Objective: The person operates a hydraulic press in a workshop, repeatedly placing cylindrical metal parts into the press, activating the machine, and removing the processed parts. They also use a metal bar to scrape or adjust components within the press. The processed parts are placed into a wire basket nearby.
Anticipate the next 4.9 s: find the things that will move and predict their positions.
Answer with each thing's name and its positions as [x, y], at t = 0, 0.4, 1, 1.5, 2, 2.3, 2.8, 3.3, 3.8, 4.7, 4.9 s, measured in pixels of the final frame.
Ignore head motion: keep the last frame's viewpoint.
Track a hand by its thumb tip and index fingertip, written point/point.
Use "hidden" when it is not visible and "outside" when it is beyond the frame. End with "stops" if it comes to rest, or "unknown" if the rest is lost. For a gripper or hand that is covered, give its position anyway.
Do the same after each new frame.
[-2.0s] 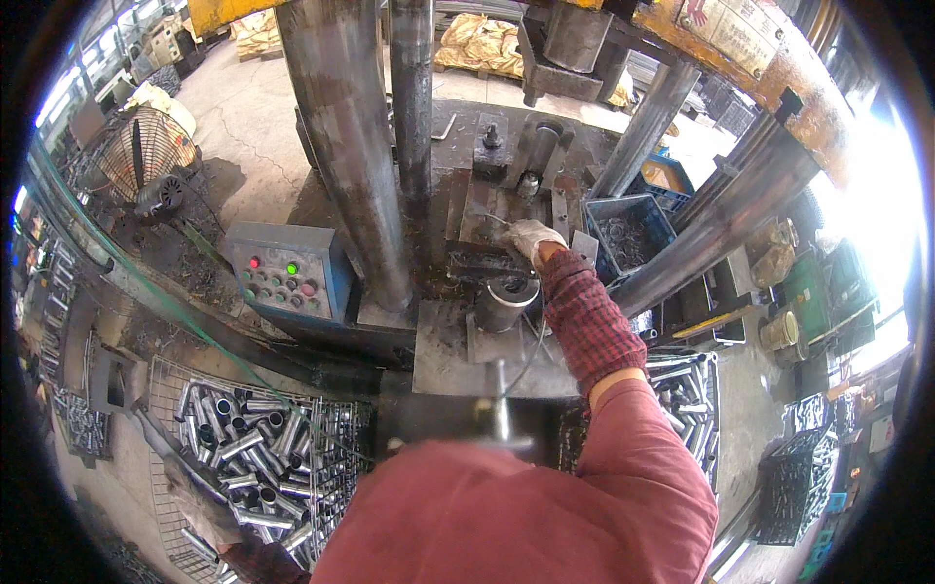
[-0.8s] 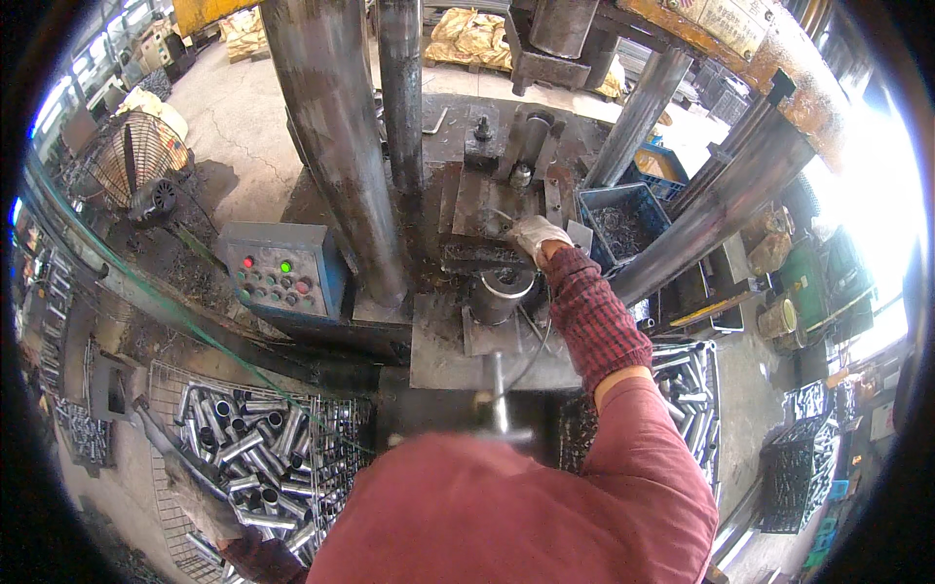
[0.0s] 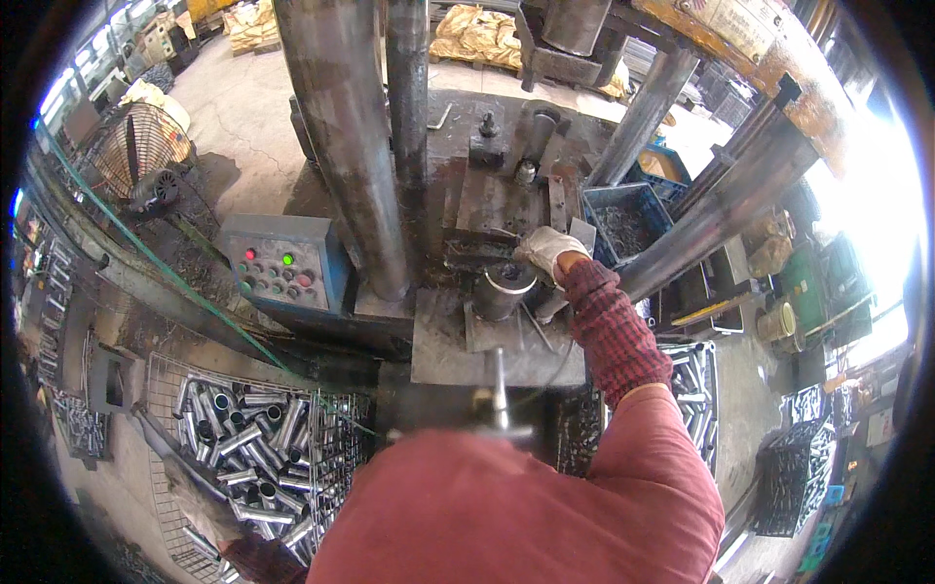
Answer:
air blow gun with green hose: [520, 241] [519, 242] [515, 234] [514, 225] [506, 215] [508, 230] [506, 212] [506, 223] [508, 192] [504, 221] [510, 238]
left hand: [192, 464]/[177, 455] [177, 455]/[178, 454] [185, 460]/[178, 454] [185, 470]/[177, 459] [184, 472]/[188, 469] [183, 468]/[189, 465] [188, 468]/[182, 462] [194, 471]/[189, 466] stops
right hand: [523, 253]/[524, 251] [523, 259]/[521, 259] [513, 245]/[514, 243] [516, 237]/[521, 237] [520, 237]/[520, 238] [517, 250]/[518, 248] [513, 229]/[511, 226] [520, 241]/[518, 241] [515, 208]/[514, 207] [516, 237]/[514, 238] [524, 245]/[525, 247]

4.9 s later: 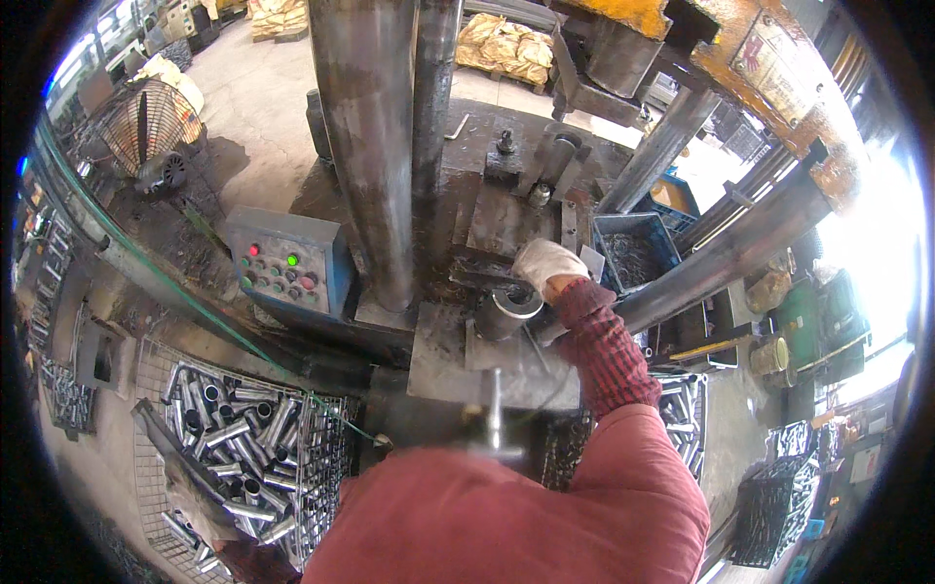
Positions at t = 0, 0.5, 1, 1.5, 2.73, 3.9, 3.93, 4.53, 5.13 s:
air blow gun with green hose: [519, 260] [503, 221] [68, 134] [77, 117] hidden hidden hidden hidden hidden
flat steel bar with holes: [169, 445] [171, 448] [169, 492] [159, 462] [459, 201] [474, 196] [474, 197] [489, 204] [488, 209]
left hand: [178, 459]/[183, 457] [177, 461]/[193, 467] [180, 503]/[191, 502] [182, 495]/[180, 483] [462, 214]/[449, 217] [479, 215]/[466, 213] [478, 214]/[466, 213] [498, 214]/[476, 209] [499, 213]/[475, 202]
right hand: [532, 268]/[532, 270] [465, 251]/[463, 242] [53, 128]/[69, 114] [52, 130]/[68, 108] [601, 444]/[583, 443] [607, 435]/[595, 431] [609, 435]/[595, 430] [598, 436]/[590, 434] [590, 442]/[580, 440]

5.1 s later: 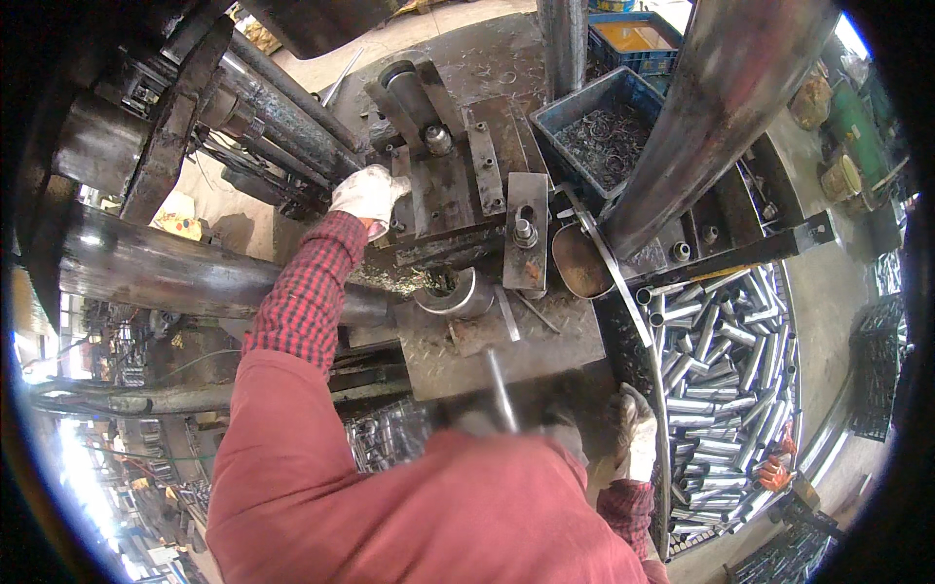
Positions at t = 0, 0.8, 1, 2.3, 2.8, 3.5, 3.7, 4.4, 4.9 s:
left hand: [408, 185]/[384, 186] [402, 184]/[388, 180] [403, 186]/[385, 183] [410, 213]/[380, 215] [404, 216]/[398, 211] [408, 223]/[392, 214] [405, 224]/[386, 217] [409, 211]/[388, 213] [408, 219]/[395, 219]
right hand: [626, 398]/[620, 391] [631, 402]/[631, 391] [627, 401]/[627, 392] [623, 399]/[629, 388] [626, 400]/[625, 389] [632, 398]/[632, 388] [631, 398]/[632, 389] [636, 394]/[640, 383] [637, 399]/[639, 388]

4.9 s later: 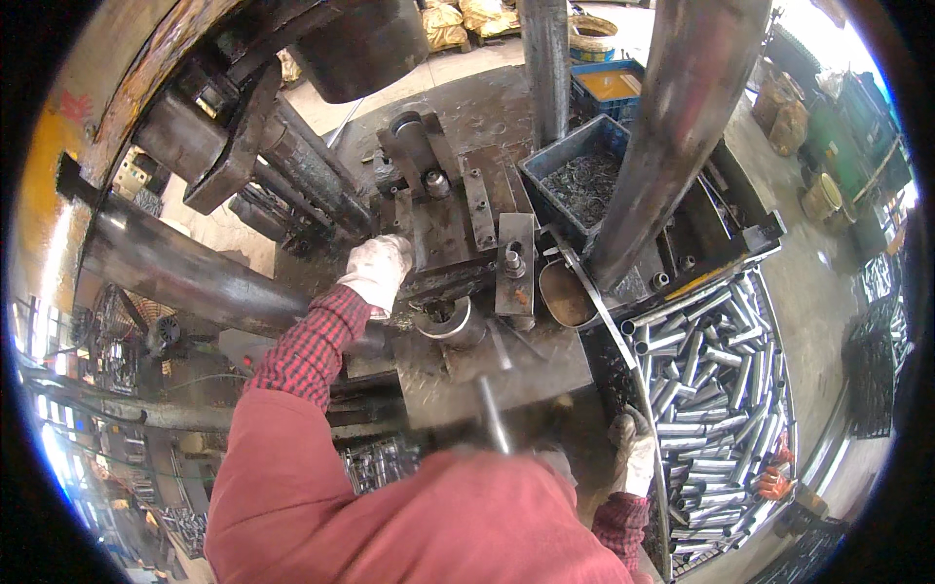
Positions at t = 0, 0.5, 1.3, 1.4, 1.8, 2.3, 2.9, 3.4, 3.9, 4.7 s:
left hand: [408, 255]/[396, 255] [403, 263]/[399, 256] [347, 466]/[337, 460] [345, 469]/[335, 462] [338, 454]/[330, 448] [346, 450]/[336, 444] [340, 446]/[331, 439] [340, 447]/[333, 441] [339, 451]/[332, 445] [340, 444]/[336, 437]
right hand: [625, 416]/[627, 408] [622, 406]/[622, 397] [424, 191]/[426, 184] [428, 193]/[429, 185] [434, 180]/[434, 169] [446, 189]/[447, 182] [438, 190]/[444, 182] [445, 183]/[449, 176] [436, 190]/[440, 183] [437, 191]/[445, 184]

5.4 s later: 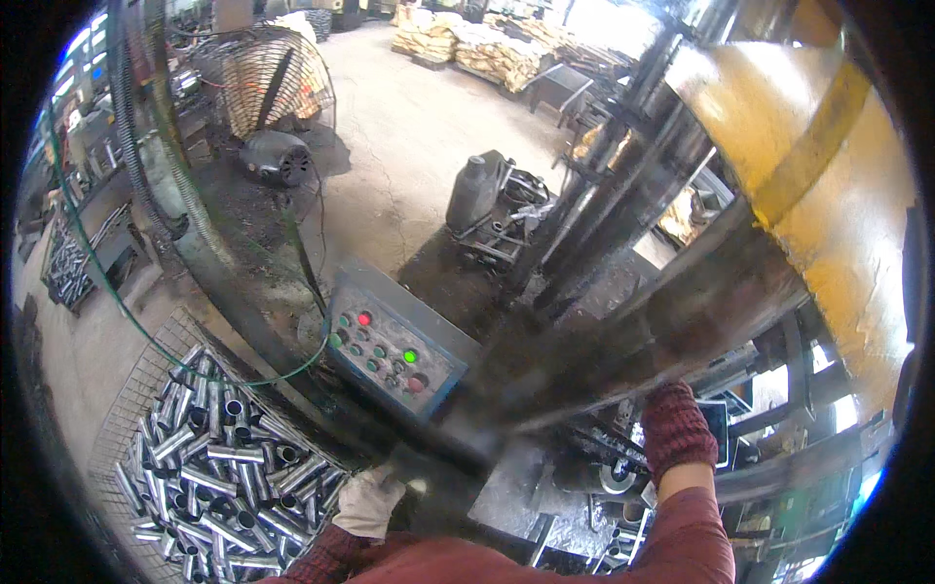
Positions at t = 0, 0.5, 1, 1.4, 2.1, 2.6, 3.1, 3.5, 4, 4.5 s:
right hand: [635, 356]/[637, 355] [642, 370]/[642, 370] [632, 392]/[634, 387] [635, 392]/[635, 387] [627, 395]/[632, 391] [636, 393]/[638, 385] [633, 392]/[633, 385] [630, 391]/[634, 392] [624, 420]/[622, 416] [617, 419]/[621, 416]

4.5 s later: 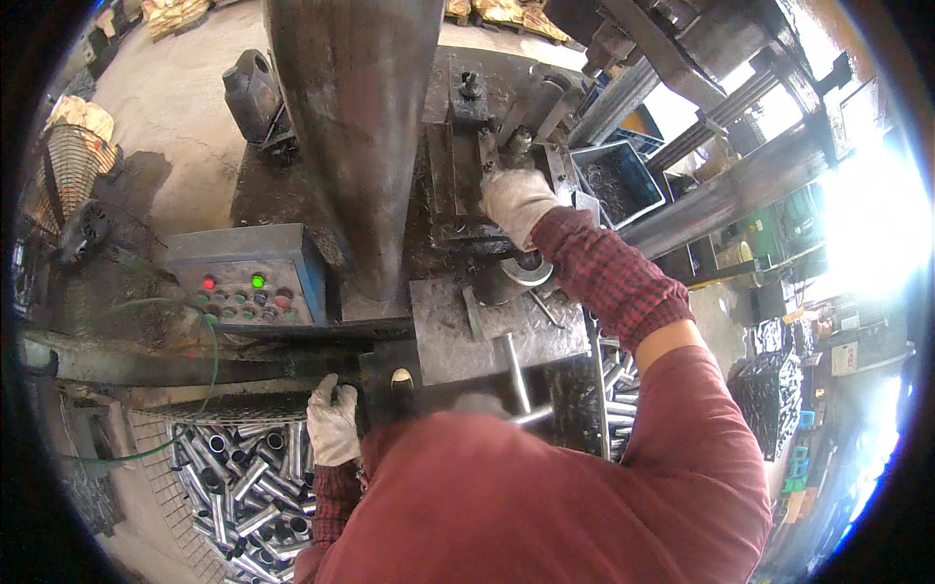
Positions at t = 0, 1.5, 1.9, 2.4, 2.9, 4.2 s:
dark hex key: [545, 308] [545, 308] [545, 308] [545, 308] hidden [545, 350]
left hand: [348, 389]/[334, 378] [342, 387]/[330, 377] [337, 391]/[325, 383] [337, 387]/[322, 377] [346, 382]/[333, 371] [574, 377]/[582, 340]
right hand: [495, 207]/[501, 201] [501, 200]/[496, 196] [504, 210]/[502, 203] [490, 200]/[500, 195] [499, 219]/[497, 210] [614, 370]/[603, 374]

